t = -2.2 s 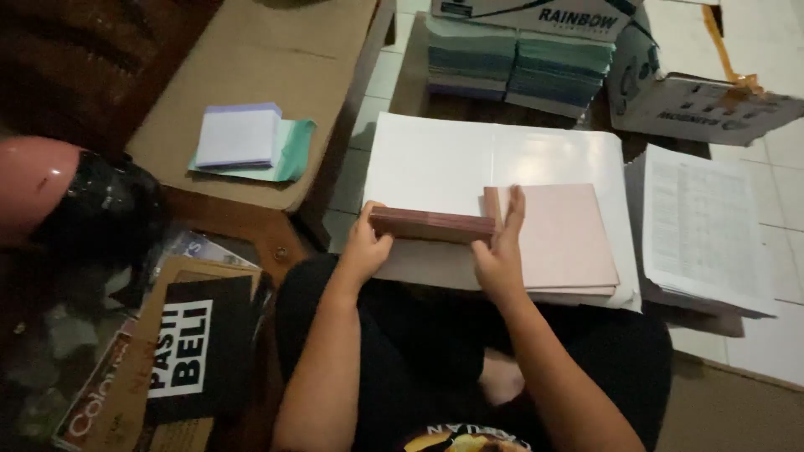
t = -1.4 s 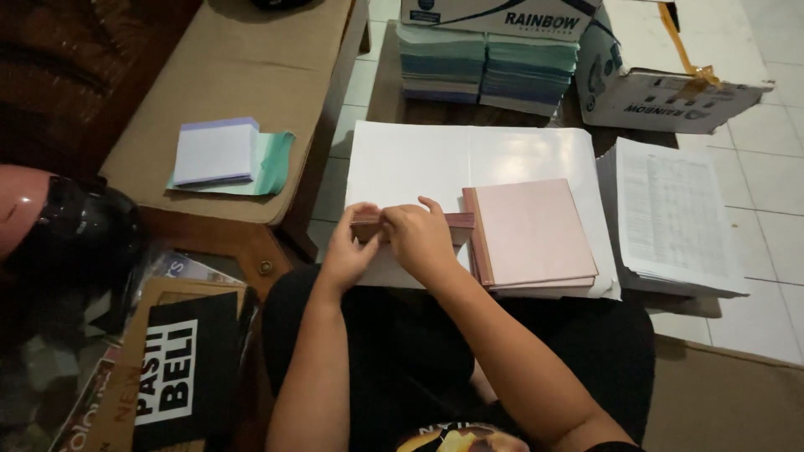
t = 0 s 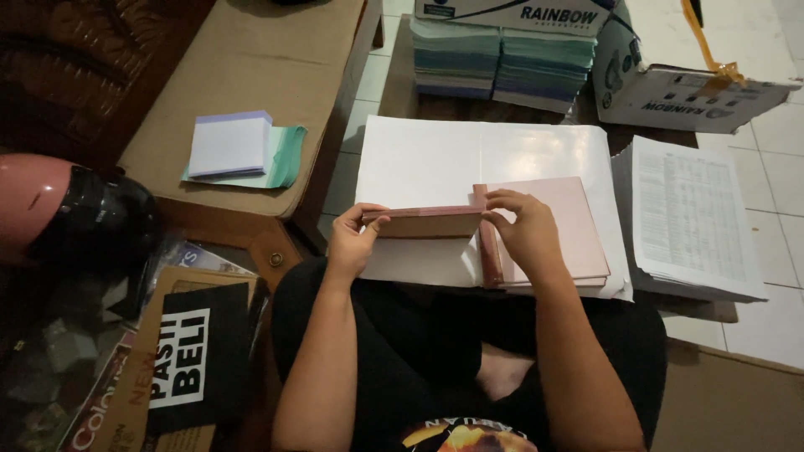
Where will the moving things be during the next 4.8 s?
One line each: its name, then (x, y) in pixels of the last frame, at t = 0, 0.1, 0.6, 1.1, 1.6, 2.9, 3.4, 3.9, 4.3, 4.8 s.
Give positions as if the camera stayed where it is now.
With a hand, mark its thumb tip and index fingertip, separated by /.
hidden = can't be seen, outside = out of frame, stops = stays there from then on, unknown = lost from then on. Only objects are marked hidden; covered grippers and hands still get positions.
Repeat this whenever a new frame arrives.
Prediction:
stack of folded yellow cards with brown edges: (422, 222) (424, 223) (423, 221) (418, 229) (411, 203) (412, 215) stops
left hand: (391, 217)/(388, 211) (390, 217)/(388, 212) (393, 212)/(391, 206) (383, 232)/(389, 218) (399, 215)/(380, 197) (519, 245)/(504, 215) (543, 280)/(510, 227) (520, 300)/(513, 232) (520, 279)/(510, 226) (528, 293)/(517, 235)
right hand: (484, 216)/(484, 212) (486, 209)/(488, 197) (469, 240)/(464, 198) (465, 244)/(454, 228) (441, 218)/(439, 208) (599, 229)/(615, 212) (599, 234)/(598, 232) (590, 242)/(597, 235) (624, 227)/(603, 235) (562, 235)/(572, 225)

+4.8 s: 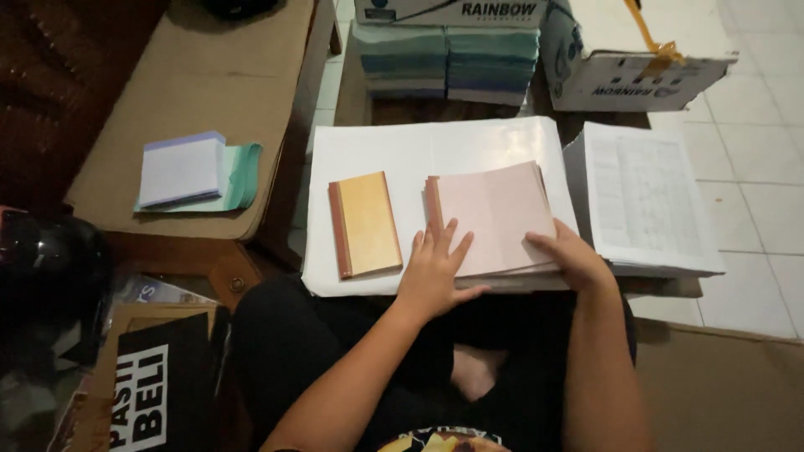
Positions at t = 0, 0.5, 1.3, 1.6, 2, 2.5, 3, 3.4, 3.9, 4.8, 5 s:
stack of unfolded pink sheets: (491, 221) (493, 221) (510, 231) (508, 227) (501, 228) (501, 232) stops
left hand: (486, 293)/(470, 236) (475, 267)/(470, 234) (467, 244)/(449, 210) (461, 238)/(454, 230) (457, 233)/(447, 222) (485, 238)/(473, 215) (507, 258)/(502, 224) (509, 263)/(505, 225) (508, 263)/(505, 225) (508, 262)/(503, 226) (498, 260)/(496, 224)
right hand: (512, 232)/(525, 220) (517, 228)/(529, 215) (546, 249)/(557, 211) (537, 249)/(543, 212) (534, 238)/(543, 217) (527, 232)/(538, 223) (533, 242)/(560, 213) (535, 240)/(562, 207) (535, 233)/(550, 211) (565, 216)/(549, 198) (527, 233)/(505, 216)

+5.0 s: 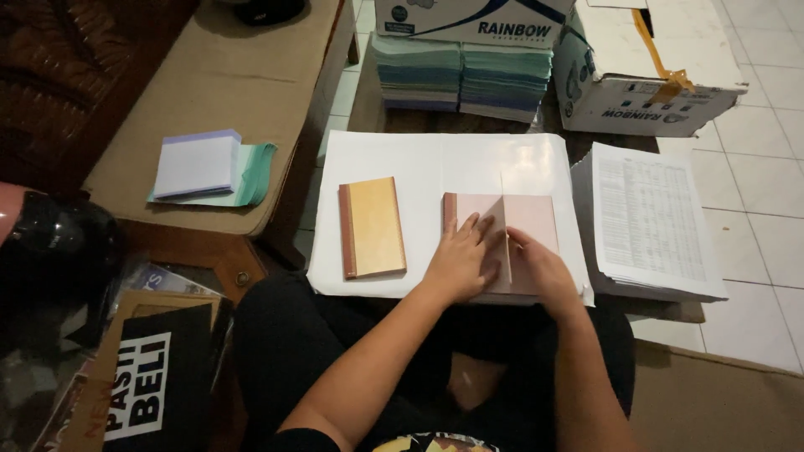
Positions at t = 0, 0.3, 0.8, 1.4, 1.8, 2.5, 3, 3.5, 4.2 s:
pink and yellow card sheet: (495, 244) (480, 241) stops
left hand: (499, 267)/(499, 233) (468, 242)/(462, 196) (491, 250)/(488, 219) (507, 227)/(500, 204) (505, 216)/(511, 196) (496, 216)/(495, 192) (493, 216)/(495, 192) (493, 215)/(499, 191) (506, 215)/(512, 197)
right hand: (529, 243)/(509, 225) (514, 260)/(499, 240) (510, 285)/(496, 250) (504, 264)/(502, 228) (512, 272)/(501, 235) (511, 252)/(499, 219) (510, 272)/(500, 235) (506, 232)/(500, 198) (513, 269)/(509, 237)

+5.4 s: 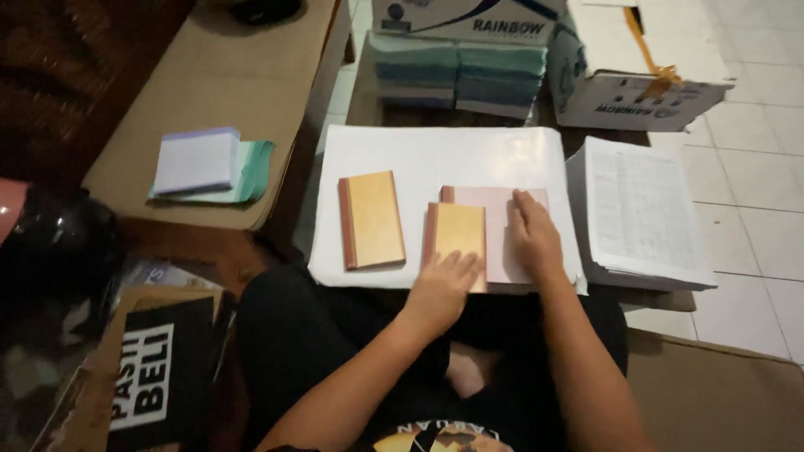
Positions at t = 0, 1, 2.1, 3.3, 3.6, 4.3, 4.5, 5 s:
pink and yellow card sheet: (456, 246) (369, 223) stops
pink and yellow card sheet: (500, 235) (500, 235) (500, 235) (495, 229) (493, 231) (471, 234) stops
left hand: (467, 286)/(486, 260) (469, 256)/(469, 226) (502, 254)/(499, 221) (506, 238)/(490, 253) (504, 236)/(485, 257) (488, 251)/(484, 210) stops
right hand: (515, 212)/(517, 193) (507, 216)/(509, 204) (524, 247)/(552, 234) (500, 260)/(508, 233) (503, 257)/(507, 232) (501, 267)/(490, 246) (502, 267)/(489, 246) (495, 242)/(491, 208)

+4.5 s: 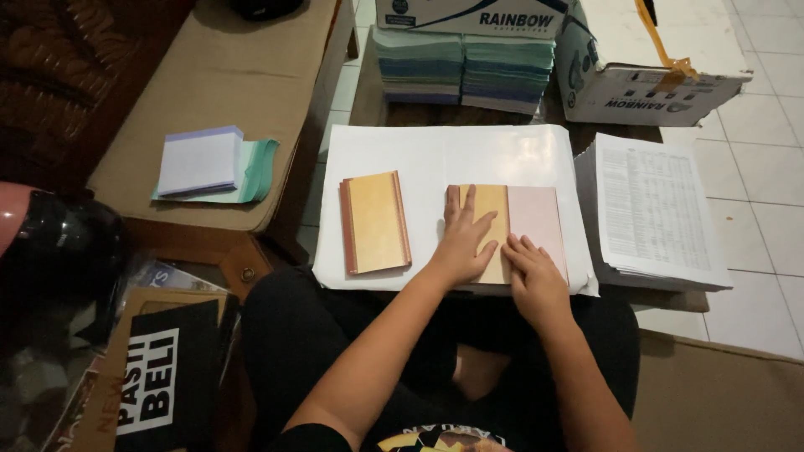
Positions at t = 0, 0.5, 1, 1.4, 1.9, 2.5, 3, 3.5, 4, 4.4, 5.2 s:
pink and yellow card sheet: (479, 234) (479, 234) (478, 235) (479, 235) (477, 234) (477, 234) (477, 234) (477, 236) (465, 261) (379, 222) (378, 222)
left hand: (496, 246)/(495, 217) (498, 245)/(499, 213) (501, 233)/(502, 204) (507, 221)/(510, 195) (498, 213)/(491, 186) (499, 216)/(507, 192) (499, 210)/(505, 192) (507, 208)/(503, 184) (470, 319)/(504, 270) (395, 246)/(403, 215) (514, 248)/(514, 216)
right hand: (513, 268)/(499, 246) (506, 242)/(501, 206) (509, 217)/(505, 190) (514, 235)/(511, 202) (510, 236)/(500, 205) (516, 278)/(503, 240) (512, 242)/(509, 208) (518, 247)/(509, 225) (527, 236)/(518, 219) stops

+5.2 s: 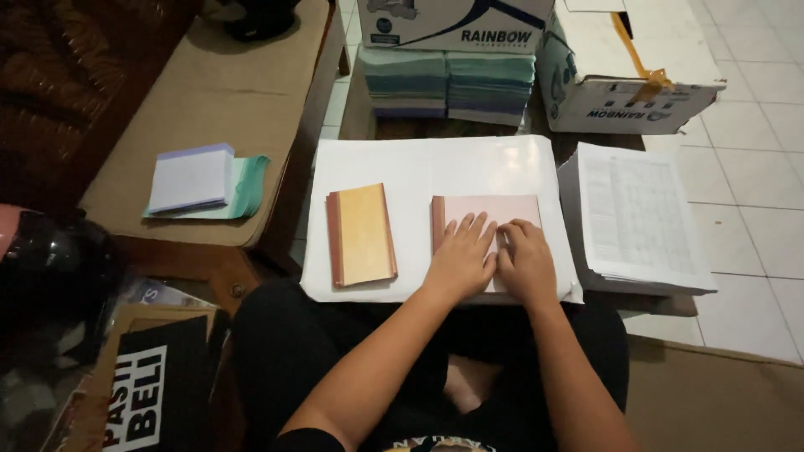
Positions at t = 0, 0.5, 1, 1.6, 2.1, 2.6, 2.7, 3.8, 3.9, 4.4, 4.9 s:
pink and yellow card sheet: (489, 242) (489, 242) (487, 238) (479, 238) (460, 244) stops
left hand: (495, 257)/(495, 225) (495, 257)/(491, 226) (487, 238)/(496, 233) (475, 241)/(480, 250) (470, 240)/(463, 204) (481, 245)/(476, 216) (480, 245)/(475, 215) (484, 220)/(490, 198) (484, 220)/(491, 196) (478, 215)/(480, 193) (478, 218)/(476, 195)
right hand: (505, 248)/(500, 230) (511, 261)/(549, 248) (493, 271)/(497, 239) (507, 259)/(508, 239) (490, 274)/(485, 241) (496, 239)/(482, 209) (495, 232)/(481, 206) (501, 280)/(492, 245) (502, 281)/(492, 247) (497, 253)/(489, 221) (495, 241)/(483, 211)

